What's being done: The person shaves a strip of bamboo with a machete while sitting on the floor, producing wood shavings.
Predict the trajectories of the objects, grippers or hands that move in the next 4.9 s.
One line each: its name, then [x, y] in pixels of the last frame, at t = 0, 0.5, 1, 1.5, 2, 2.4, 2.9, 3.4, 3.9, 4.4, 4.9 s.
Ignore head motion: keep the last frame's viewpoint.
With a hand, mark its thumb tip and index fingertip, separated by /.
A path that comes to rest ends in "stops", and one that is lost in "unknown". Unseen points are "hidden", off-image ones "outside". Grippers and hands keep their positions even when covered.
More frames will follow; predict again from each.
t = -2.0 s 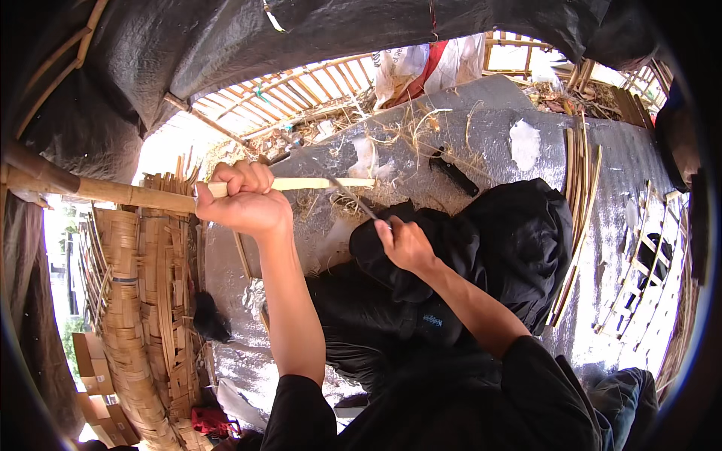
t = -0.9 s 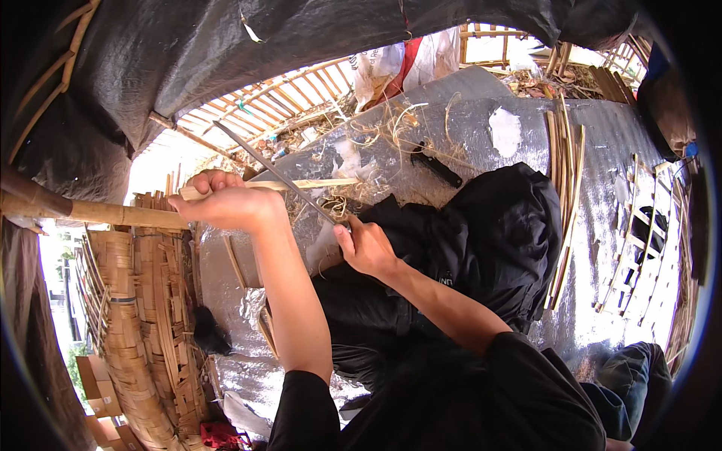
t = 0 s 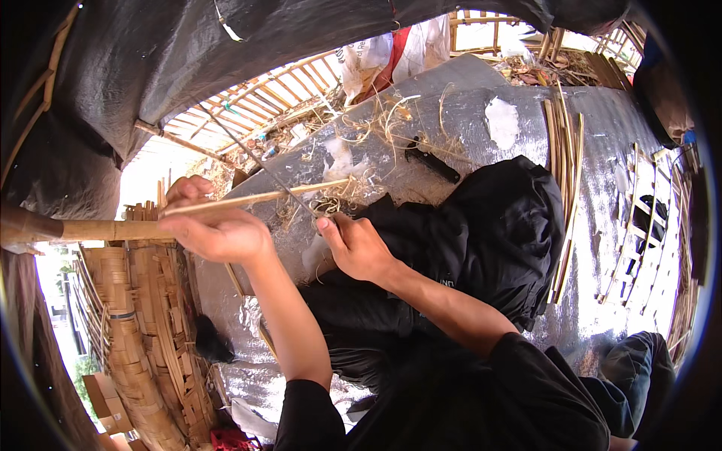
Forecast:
long dark machete: [280, 184] [319, 199] [272, 205] [265, 205] [259, 191] [293, 173] [288, 171] [306, 196] [370, 209] [374, 199] [329, 195]
pale flat bamboo strip: [271, 195] [277, 194] [270, 205] [267, 209] [270, 200] [280, 192] [286, 187] [274, 196] [262, 193] [257, 197] [278, 189]
left hand: [148, 227]/[183, 203] [161, 236]/[204, 211] [155, 255]/[192, 229] [156, 263]/[191, 234] [163, 246]/[205, 217] [164, 235]/[207, 209] [172, 244]/[223, 208] [148, 243]/[192, 218] [142, 224]/[183, 208] [138, 224]/[175, 210] [154, 191]/[202, 184]
right hand: [325, 219]/[336, 234] [349, 225]/[361, 239] [325, 237]/[341, 245] [317, 238]/[338, 240] [317, 224]/[338, 228] [335, 207]/[352, 224] [334, 210]/[348, 232] [341, 223]/[358, 232] [381, 227]/[391, 234] [396, 223]/[403, 229] [354, 225]/[360, 228]

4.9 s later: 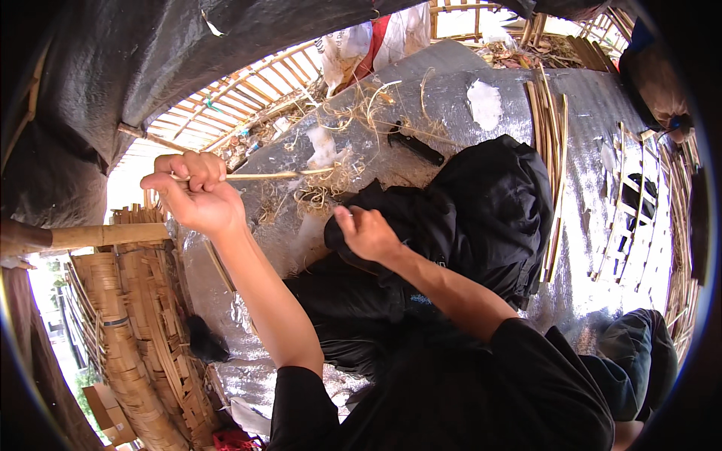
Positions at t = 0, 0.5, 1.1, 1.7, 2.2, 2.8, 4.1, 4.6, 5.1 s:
long dark machete: [312, 184] [291, 185] [282, 187] [307, 184] [346, 185] [334, 185] [320, 191] [274, 206] [332, 200]
pale flat bamboo strip: [259, 176] [256, 181] [258, 183] [249, 185] [250, 187] [251, 186] [227, 208] [229, 234] [249, 235]
left hand: [136, 186]/[183, 176] [132, 201]/[175, 191] [131, 222]/[172, 209] [129, 219]/[167, 204] [124, 226]/[163, 213] [125, 226]/[162, 212] [143, 248]/[182, 233] [156, 260]/[192, 263] [188, 282]/[216, 291]
right hand: [339, 212]/[346, 216] [335, 218]/[349, 230] [318, 214]/[336, 224] [339, 212]/[356, 223] [365, 211]/[379, 214] [365, 218]/[368, 205] [358, 218]/[370, 233] [338, 238]/[361, 245] [357, 225]/[367, 215]

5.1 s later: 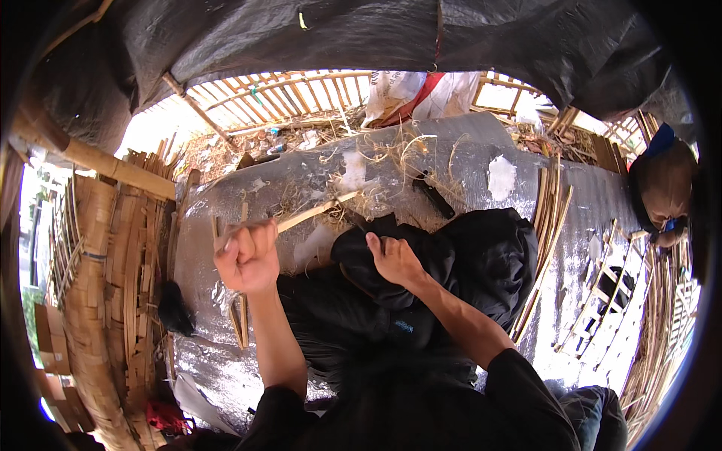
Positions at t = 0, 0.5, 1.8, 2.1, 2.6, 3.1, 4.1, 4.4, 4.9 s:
long dark machete: [352, 219] [330, 209] [298, 202] [305, 211] [350, 209] [273, 211] [347, 210] [371, 212] [368, 213]
pale flat bamboo strip: [296, 220] [303, 223] [310, 212] [313, 215] [317, 212] [303, 218] [310, 204] [312, 197] [296, 201]
left hand: [227, 240]/[242, 259] [232, 262]/[242, 279] [215, 231]/[239, 245] [230, 238]/[249, 252] [231, 239]/[252, 254] [220, 245]/[234, 260] [221, 232]/[242, 247] [217, 219]/[236, 235] [205, 209]/[219, 227]
right hand: [368, 247]/[377, 242] [359, 235]/[369, 247] [340, 243]/[350, 257] [336, 243]/[347, 256] [367, 228]/[371, 245] [320, 251]/[335, 261] [367, 229]/[376, 246] [384, 238]/[392, 245] [384, 237]/[387, 256]

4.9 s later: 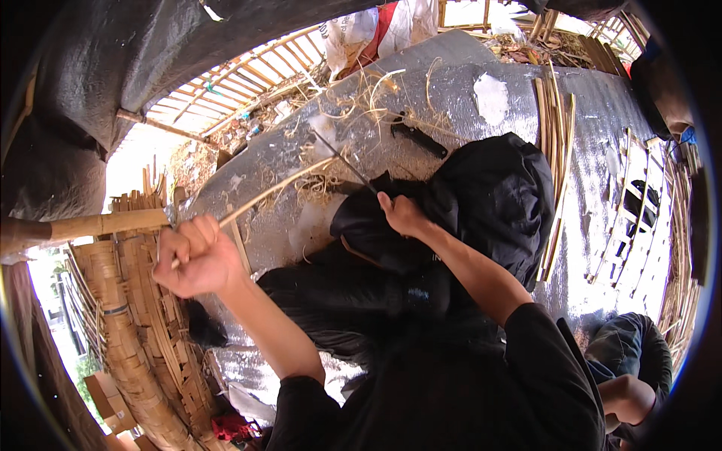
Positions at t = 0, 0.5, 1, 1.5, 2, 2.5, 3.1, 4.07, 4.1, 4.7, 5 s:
long dark machete: [355, 173] [241, 203] [332, 178] [351, 168] [334, 212] [334, 212] [347, 184] [266, 184] [261, 186] [248, 207] [300, 208]
pale flat bamboo strip: [250, 203] [262, 210] [258, 210] [231, 222] [282, 155] [250, 128] [218, 243] [195, 259] [196, 258] [190, 265] [190, 253]
left hand: [160, 253]/[183, 262] [167, 265]/[204, 258] [168, 260]/[196, 261] [146, 285]/[168, 286] [192, 271]/[200, 277] [167, 226]/[177, 219] [119, 254]/[160, 244] [139, 263]/[175, 250] [142, 260]/[177, 247] [157, 307]/[191, 271] [150, 302]/[180, 269]
right hand: [379, 194]/[389, 213] [302, 238]/[327, 245] [355, 213]/[364, 205] [375, 203]/[388, 217] [309, 126]/[303, 139] [255, 143]/[255, 143] [372, 230]/[383, 209] [319, 209]/[340, 227] [315, 210]/[337, 229] [299, 229]/[315, 238] [334, 228]/[351, 232]

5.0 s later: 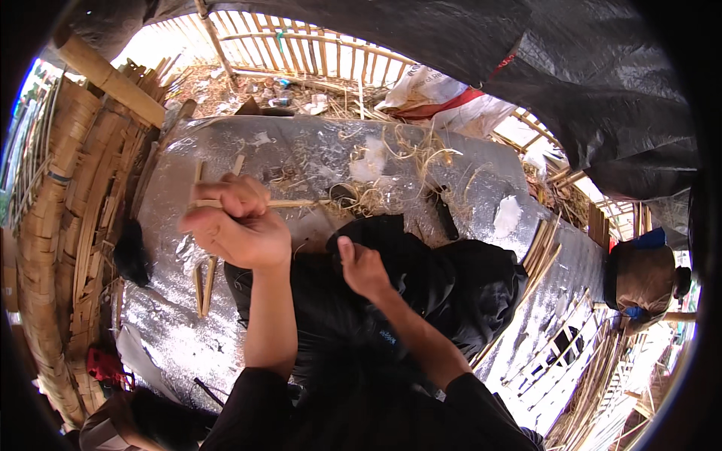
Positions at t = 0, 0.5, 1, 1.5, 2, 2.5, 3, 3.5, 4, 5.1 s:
long dark machete: [322, 209] [290, 211] [330, 220] [333, 217] [313, 209] [298, 207] [343, 227] [281, 203] [273, 211] [314, 214]
pale flat bamboo strip: [278, 203] [256, 215] [248, 219] [257, 215] [288, 228] [281, 219] [265, 211] [294, 229] [307, 234] [327, 249]
left hand: [179, 228]/[235, 208] [146, 245]/[196, 226] [127, 254]/[177, 237] [126, 239]/[176, 237] [156, 296]/[209, 286] [145, 276]/[190, 267] [121, 239]/[167, 243] [157, 296]/[206, 287] [186, 301]/[218, 292] [241, 341]/[257, 311]
right hand: [343, 246]/[348, 256] [320, 239]/[329, 252] [336, 244]/[345, 257] [341, 252]/[353, 263] [335, 250]/[343, 260] [324, 253]/[335, 265] [350, 251]/[349, 271] [318, 254]/[326, 272] [315, 265]/[319, 279] [339, 250]/[340, 264]

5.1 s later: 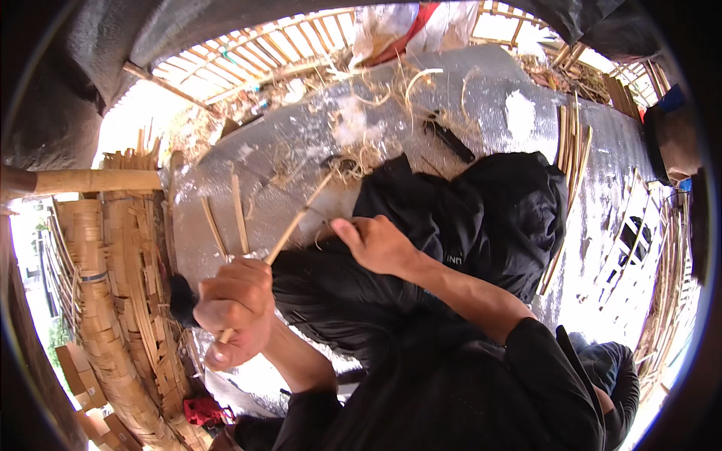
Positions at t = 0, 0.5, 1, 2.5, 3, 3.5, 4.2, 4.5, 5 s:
long dark machete: [298, 202] [300, 212] [294, 206] [353, 188] [256, 227] [297, 212] [358, 222] stops
pale flat bamboo strip: [282, 242] [272, 233] [256, 234] [257, 247] [274, 258] [267, 247] [296, 218] [323, 186] [345, 213]
left hand: [213, 358]/[244, 323] [186, 345]/[224, 322] [160, 324]/[193, 312] [173, 328]/[203, 314] [211, 335]/[238, 329] [185, 333]/[212, 326] [174, 308]/[186, 317] [174, 271]/[186, 242] [316, 188]/[331, 172]
right hand: [339, 225]/[352, 237] [341, 229]/[356, 242] [336, 230]/[353, 242] [372, 206]/[390, 222] [317, 253]/[338, 258] [333, 237]/[349, 244] [400, 160]/[380, 151] [472, 125]/[445, 124] [398, 244]/[382, 229]

